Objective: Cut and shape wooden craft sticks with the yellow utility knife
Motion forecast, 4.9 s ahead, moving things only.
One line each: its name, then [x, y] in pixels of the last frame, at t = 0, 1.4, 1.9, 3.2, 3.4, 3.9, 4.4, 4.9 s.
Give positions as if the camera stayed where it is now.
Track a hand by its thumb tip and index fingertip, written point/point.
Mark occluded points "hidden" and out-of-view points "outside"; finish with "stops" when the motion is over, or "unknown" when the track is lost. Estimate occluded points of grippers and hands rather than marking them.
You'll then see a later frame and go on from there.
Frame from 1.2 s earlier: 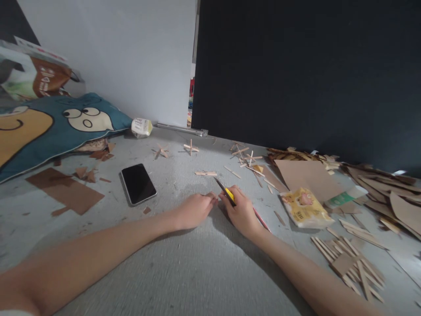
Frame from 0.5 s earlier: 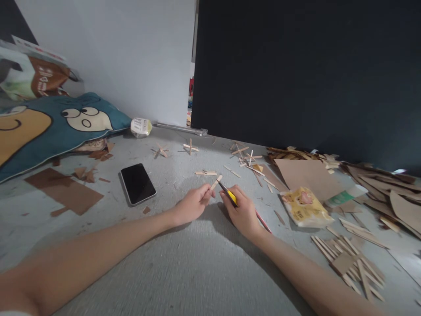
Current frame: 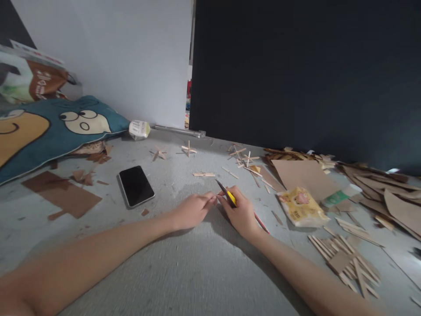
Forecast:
yellow and black utility knife: [230, 195] [227, 194] [228, 195] [232, 191] [234, 188] [221, 205] stops
small wooden craft stick: [216, 196] [214, 195] [215, 196] [214, 195] [207, 180] stops
left hand: [216, 199]/[217, 205] [211, 200]/[213, 206] [214, 199]/[213, 206] [214, 196]/[212, 202] [208, 188]/[206, 193] [207, 184]/[206, 179] [204, 188]/[207, 179] [203, 185]/[207, 176]
right hand: [220, 195]/[220, 198] [222, 195]/[221, 195] [219, 194]/[220, 196] [223, 191]/[222, 192] [227, 188]/[222, 187] [216, 196]/[210, 196] stops

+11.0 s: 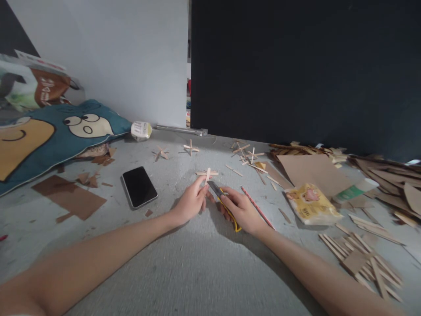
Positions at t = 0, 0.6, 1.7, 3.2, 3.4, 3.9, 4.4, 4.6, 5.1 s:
right hand: [219, 195]/[216, 200] [220, 195]/[216, 198] [219, 196]/[214, 199] [219, 196]/[216, 201] [219, 196]/[216, 201] [219, 196]/[219, 204] [218, 196]/[223, 209] stops

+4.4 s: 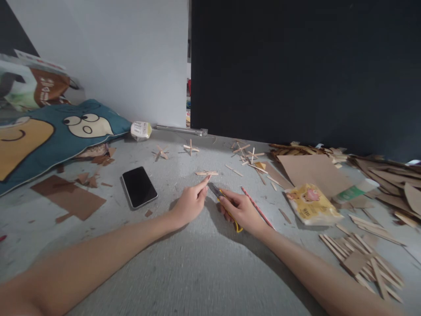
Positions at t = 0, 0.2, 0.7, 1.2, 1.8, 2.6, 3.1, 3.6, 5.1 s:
left hand: [207, 187]/[209, 178] [207, 188]/[209, 178] [206, 187]/[210, 179] [209, 186]/[213, 183] [208, 180]/[209, 190] [206, 188]/[213, 177] [208, 190]/[213, 177] [209, 194]/[214, 179] [208, 189]/[214, 181]
right hand: [218, 197]/[223, 209] [218, 197]/[222, 209] [217, 199]/[222, 210] [218, 197]/[219, 208] [219, 200]/[209, 194] [220, 198]/[222, 210] [219, 199]/[218, 210] stops

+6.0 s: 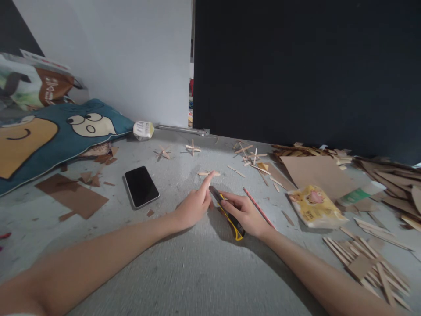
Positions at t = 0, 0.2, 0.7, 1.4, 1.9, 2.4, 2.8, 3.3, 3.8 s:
left hand: [209, 193]/[212, 173] [209, 193]/[212, 173] [206, 195]/[216, 173] [205, 196]/[219, 179] [204, 196]/[217, 177] [205, 182]/[208, 169] [210, 186]/[212, 170] [209, 188]/[214, 172] [206, 194]/[211, 173]
right hand: [219, 201]/[216, 210] [219, 201]/[215, 208] [221, 199]/[220, 209] [220, 199]/[222, 210] [221, 199]/[223, 210] [223, 199]/[225, 210] [222, 199]/[219, 208] [221, 200]/[219, 208] [220, 201]/[224, 214]

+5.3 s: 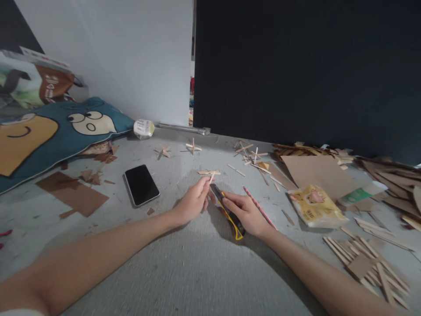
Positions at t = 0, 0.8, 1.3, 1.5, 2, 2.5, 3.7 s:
yellow and black utility knife: [228, 211] [228, 211] [231, 216] [230, 210] [230, 198] [237, 195] [254, 187]
left hand: [210, 183]/[216, 182] [209, 181]/[214, 185] [203, 180]/[208, 186] [204, 178]/[209, 182] [211, 182]/[212, 183] [210, 181]/[210, 187] [218, 214]/[215, 209]
right hand: [221, 199]/[222, 210] [222, 198]/[222, 210] [219, 198]/[220, 209] [230, 194]/[226, 185] [236, 196]/[227, 190] [237, 195]/[236, 191] [240, 185]/[240, 185]

